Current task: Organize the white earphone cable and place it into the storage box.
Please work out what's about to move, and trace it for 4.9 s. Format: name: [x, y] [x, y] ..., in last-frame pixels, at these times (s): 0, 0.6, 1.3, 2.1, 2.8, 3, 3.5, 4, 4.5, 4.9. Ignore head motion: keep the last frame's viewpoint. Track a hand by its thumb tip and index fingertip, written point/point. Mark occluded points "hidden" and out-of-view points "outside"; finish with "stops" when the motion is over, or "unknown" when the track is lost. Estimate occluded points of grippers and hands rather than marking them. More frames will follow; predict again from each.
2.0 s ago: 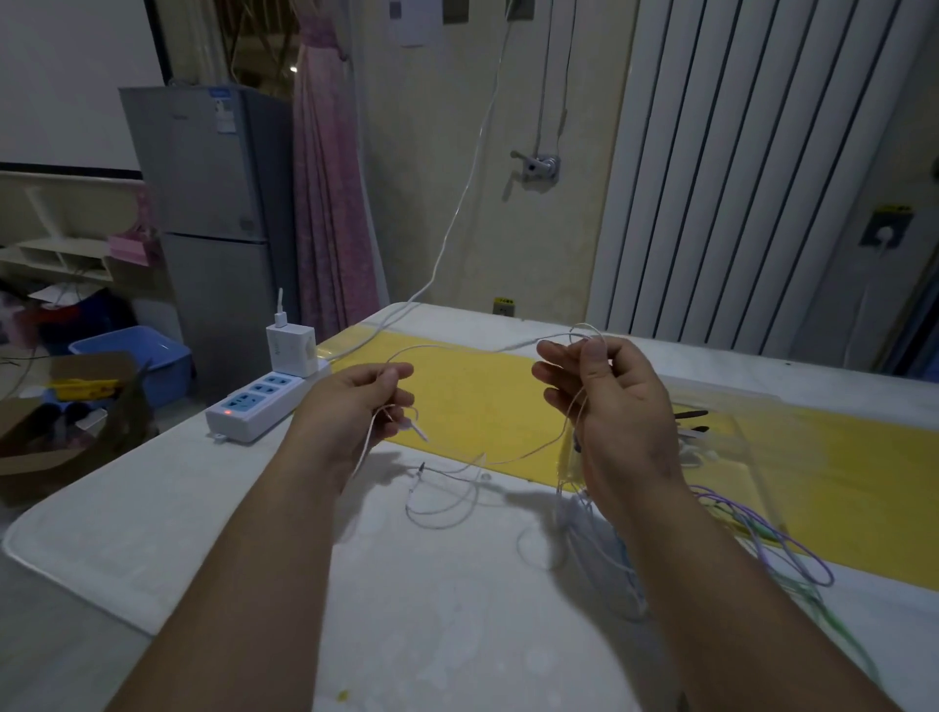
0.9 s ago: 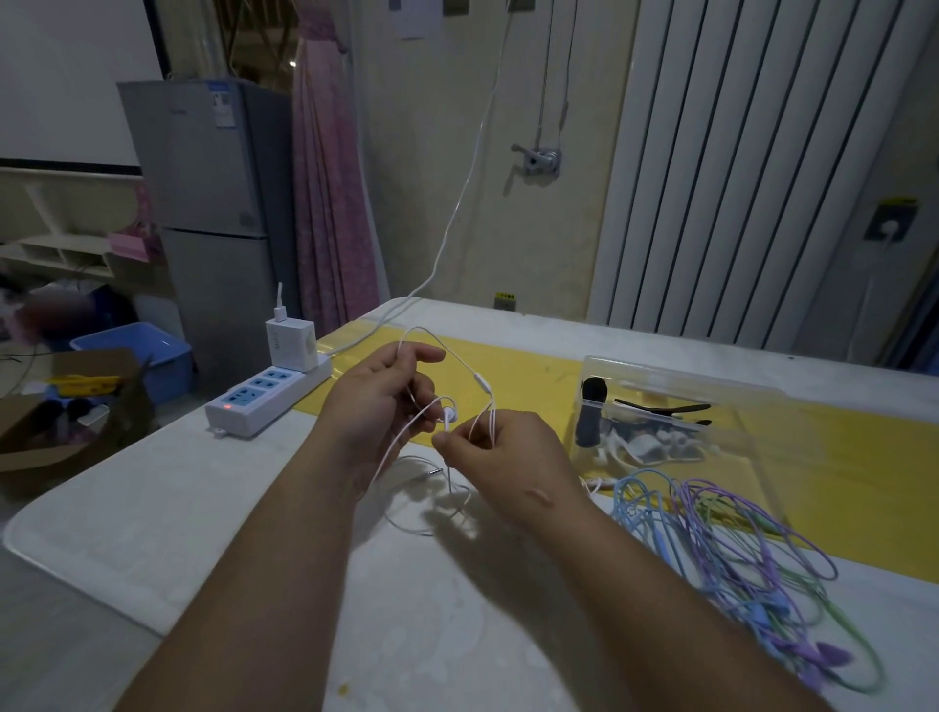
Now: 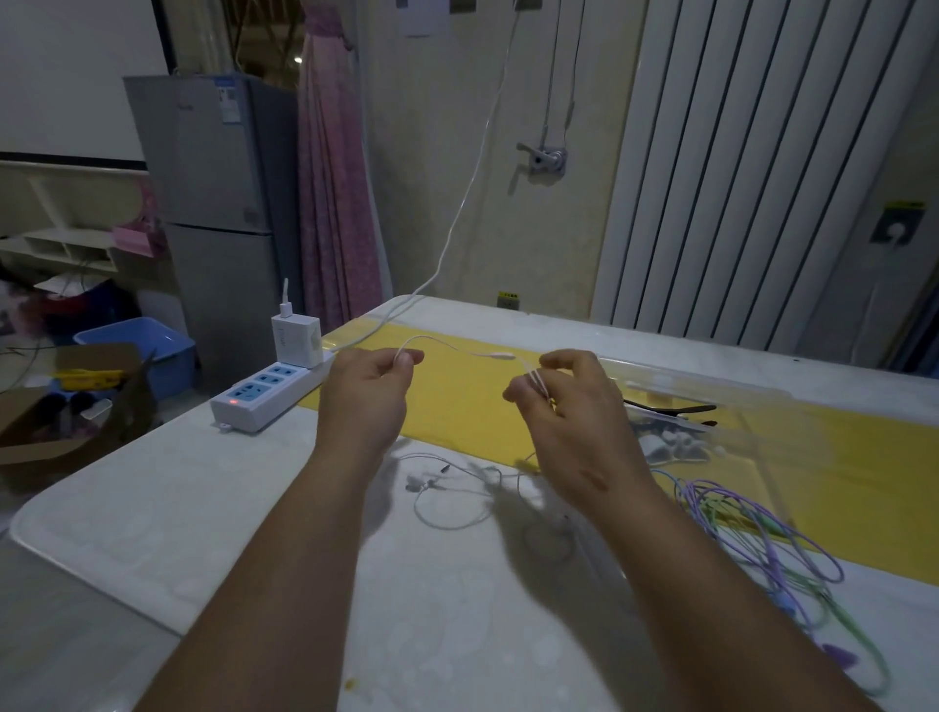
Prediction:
white earphone cable: [469, 404] [461, 419] [471, 402] [477, 406] [469, 380] [466, 377] [446, 387] [470, 400] [476, 415] [465, 394]
left hand: [400, 346]/[422, 347] [431, 378]/[442, 355] [436, 362]/[454, 363] [420, 355]/[435, 358] [334, 336]/[346, 337] [327, 346]/[335, 339] [292, 366]/[296, 352] [412, 353]/[420, 357] [467, 386]/[460, 388] [365, 335]/[382, 334]
right hand: [517, 374]/[504, 403] [554, 356]/[532, 401] [522, 369]/[508, 385] [511, 415]/[506, 417] [530, 391]/[522, 401] [539, 387]/[529, 389] [534, 401]/[521, 406] [537, 374]/[550, 422] [464, 426]/[469, 438] [515, 386]/[498, 409]

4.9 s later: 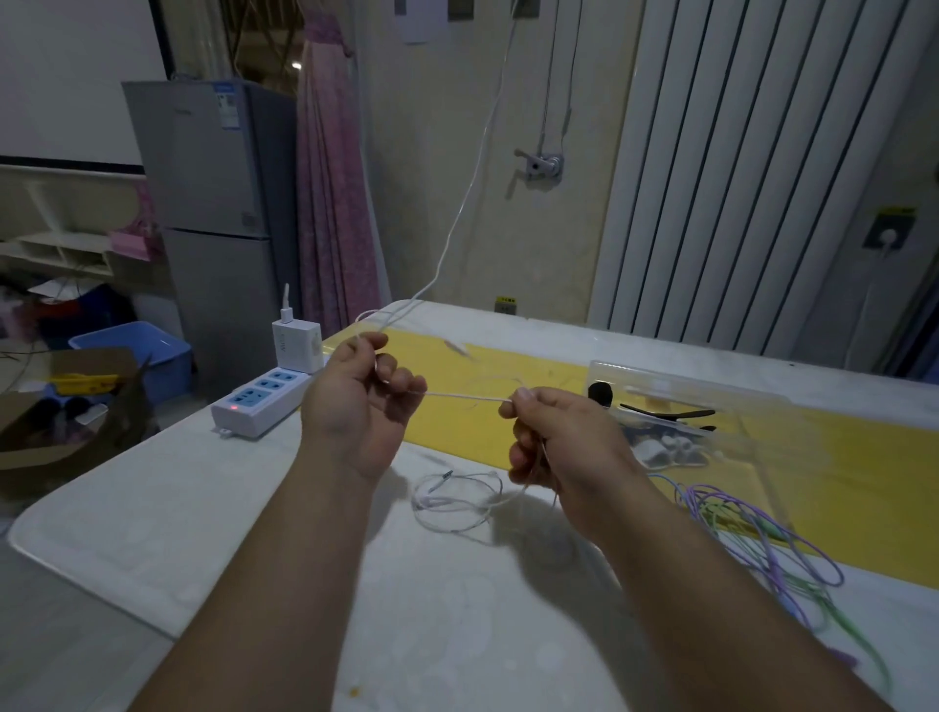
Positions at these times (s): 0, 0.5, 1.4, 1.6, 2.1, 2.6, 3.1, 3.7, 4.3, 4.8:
white earphone cable: [467, 399] [458, 417] [483, 433] [514, 437] [475, 382] [474, 389] [490, 382] [491, 397] [492, 396] [501, 410]
left hand: [367, 341]/[384, 340] [264, 365]/[285, 361] [410, 344]/[406, 330] [507, 441]/[507, 409] [393, 333]/[404, 352] [406, 341]/[421, 341] [444, 371]/[442, 386] [469, 394]/[481, 387] [431, 369]/[434, 348] [438, 399]/[458, 365]
right hand: [516, 392]/[500, 415] [548, 372]/[533, 403] [535, 384]/[515, 394] [528, 385]/[510, 385] [526, 392]/[507, 401] [531, 380]/[522, 388] [530, 383]/[530, 406] [517, 388]/[516, 406] [540, 381]/[532, 399] [546, 386]/[537, 405]

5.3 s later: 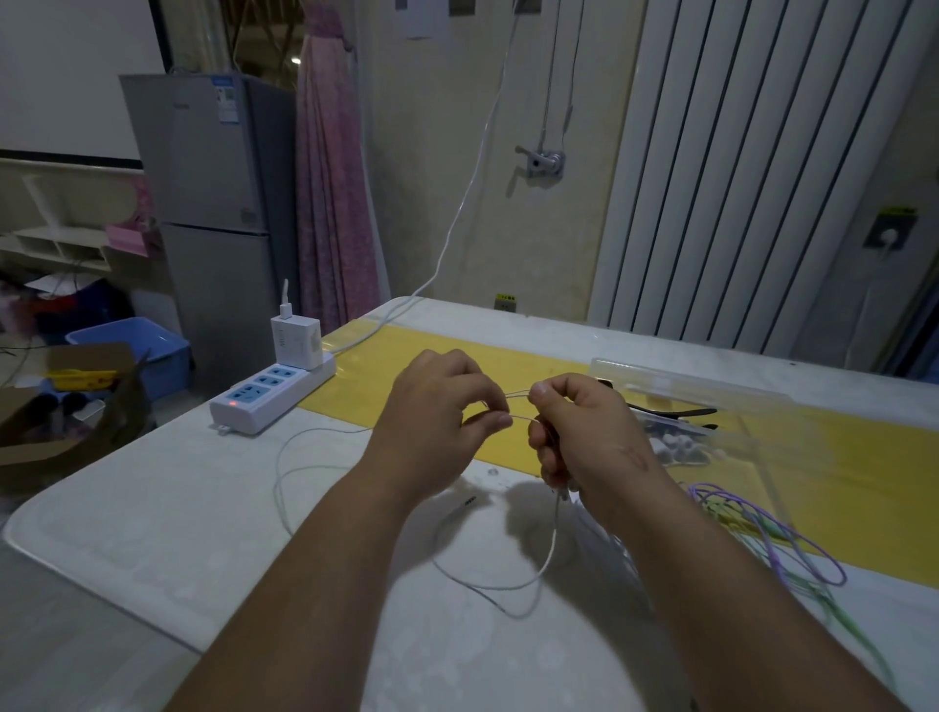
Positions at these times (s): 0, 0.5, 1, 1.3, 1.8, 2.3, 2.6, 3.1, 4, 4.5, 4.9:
white earphone cable: [516, 415] [517, 414] [514, 406] [511, 407] [514, 412] [519, 419] [504, 420] [515, 419] [454, 394] [478, 395] [518, 408]
left hand: [512, 411]/[505, 407] [481, 386]/[477, 392] [487, 399]/[495, 402] [481, 385]/[481, 362] [494, 396]/[510, 401] [504, 411]/[510, 415] [477, 385]/[484, 392] [497, 409]/[511, 404] [326, 342]/[337, 349] [401, 379]/[386, 304] [514, 416]/[510, 408]
right hand: [536, 384]/[525, 403] [533, 387]/[524, 406] [534, 390]/[525, 409] [533, 390]/[526, 411] [534, 394]/[526, 412] [528, 402]/[523, 414] [525, 403]/[521, 419] [528, 403]/[520, 418] [547, 393]/[539, 409] [539, 393]/[526, 408] [537, 392]/[524, 408]

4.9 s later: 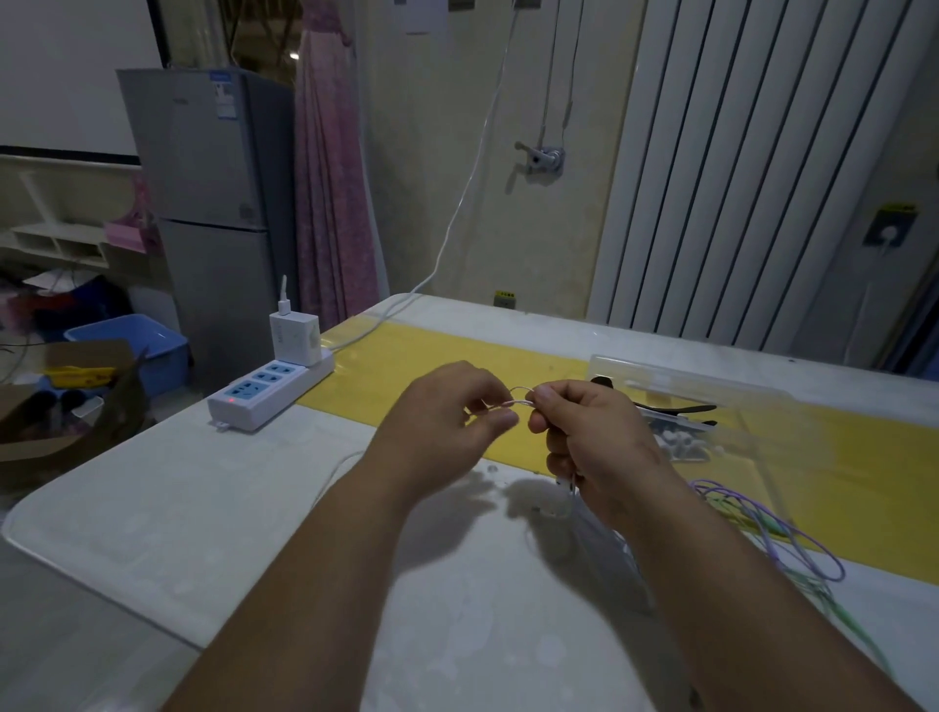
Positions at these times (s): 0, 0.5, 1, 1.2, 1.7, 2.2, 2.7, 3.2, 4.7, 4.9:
white earphone cable: [516, 404] [476, 392] [511, 389] [498, 382] [529, 376] [518, 360] [462, 403] [433, 414] [467, 395] [460, 403]
left hand: [513, 412]/[509, 404] [422, 349]/[429, 359] [491, 402]/[476, 415] [459, 371]/[441, 390] [458, 393]/[450, 411] [442, 392]/[437, 410] [444, 372]/[459, 375] [428, 352]/[432, 350] [349, 322]/[371, 334] [350, 335]/[359, 349]
right hand: [536, 388]/[523, 404] [527, 392]/[520, 410] [543, 375]/[526, 371] [540, 382]/[531, 390] [635, 335]/[614, 364] [645, 327]/[620, 352] [545, 388]/[529, 393] [453, 471]/[458, 459] [557, 372]/[556, 401] [543, 393]/[549, 435]

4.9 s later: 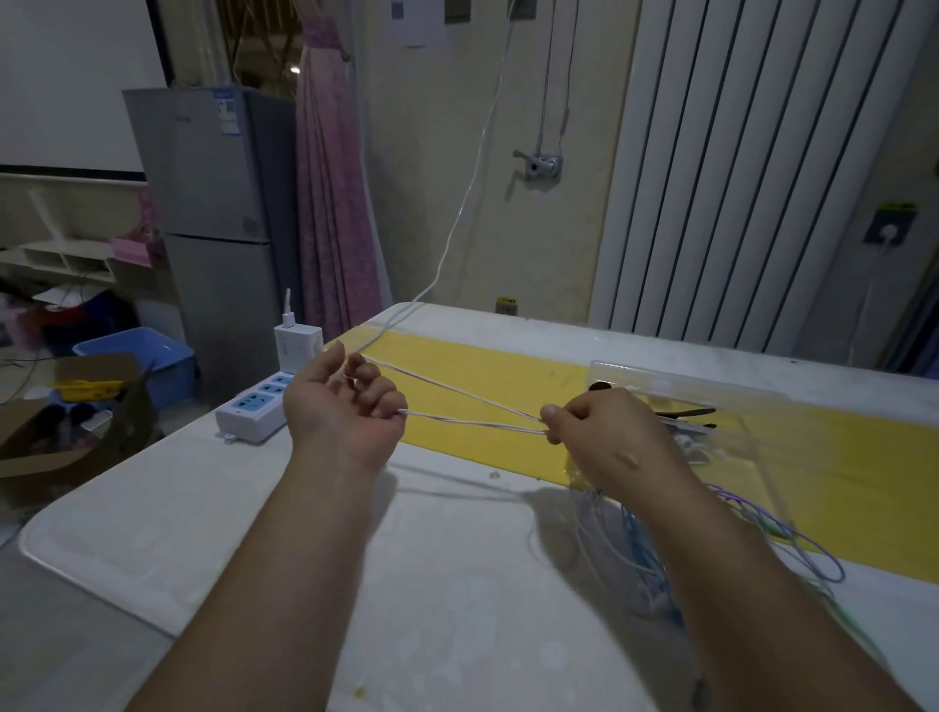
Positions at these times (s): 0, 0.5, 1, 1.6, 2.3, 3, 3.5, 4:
white earphone cable: [462, 411] [462, 380] [477, 422] [495, 431] [521, 462] [533, 448] [532, 449] [546, 384]
left hand: [353, 347]/[362, 360] [368, 314]/[392, 322] [361, 348]/[404, 355] [406, 342]/[431, 367] [482, 354]/[474, 403] [521, 383]/[493, 433] [522, 389]/[492, 435] [495, 378]/[490, 345]
right hand: [544, 400]/[551, 441] [527, 390]/[537, 428] [527, 403]/[537, 436] [554, 405]/[541, 429] [564, 390]/[545, 400] [542, 400]/[534, 400] [537, 406]/[542, 424] [588, 378]/[604, 389]

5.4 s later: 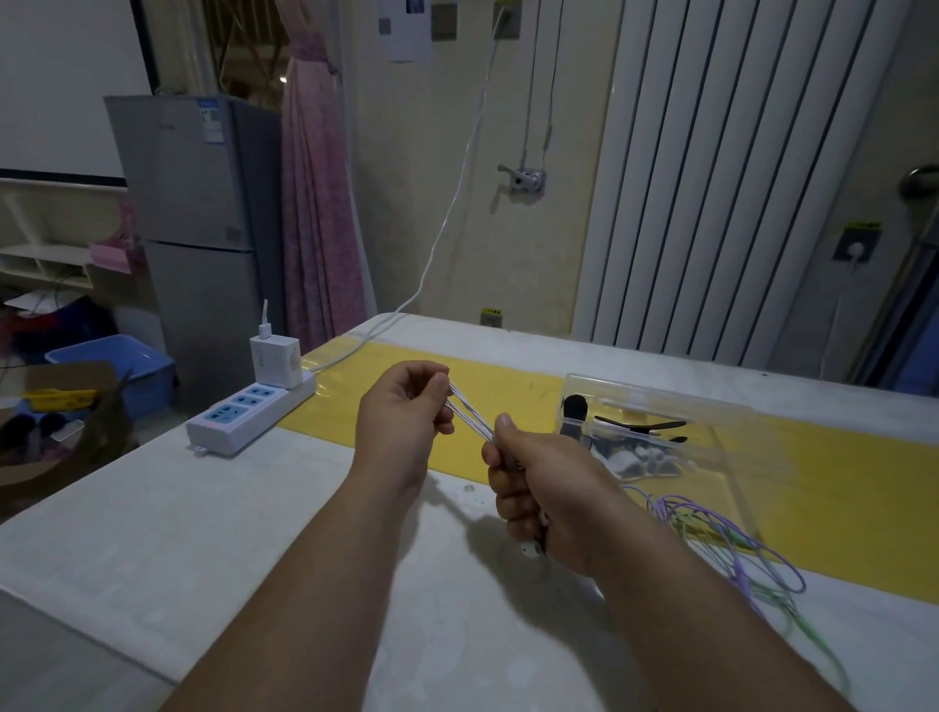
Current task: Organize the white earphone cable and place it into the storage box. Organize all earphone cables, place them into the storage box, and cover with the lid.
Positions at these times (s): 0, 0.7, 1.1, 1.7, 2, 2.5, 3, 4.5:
white earphone cable: [481, 426] [492, 426] [514, 410] [478, 454] [487, 489] [549, 525] [558, 528] [610, 601]
bunch of blue, purple and green earphones: [723, 556] [723, 556] [723, 556] [723, 556] [723, 556] [723, 556] [723, 556] [674, 582]
left hand: [440, 378]/[449, 372] [434, 368]/[438, 376] [432, 347]/[525, 392] [465, 423]/[474, 412] [498, 468]/[504, 454] [550, 507]/[553, 501] [563, 506]/[526, 493] [582, 529]/[577, 550]
right hand: [495, 415]/[495, 459] [500, 439]/[495, 466] [520, 417]/[506, 450] [486, 465]/[481, 444] [504, 501]/[494, 462] [536, 570]/[546, 570] [564, 549]/[563, 556] [703, 544]/[713, 537]

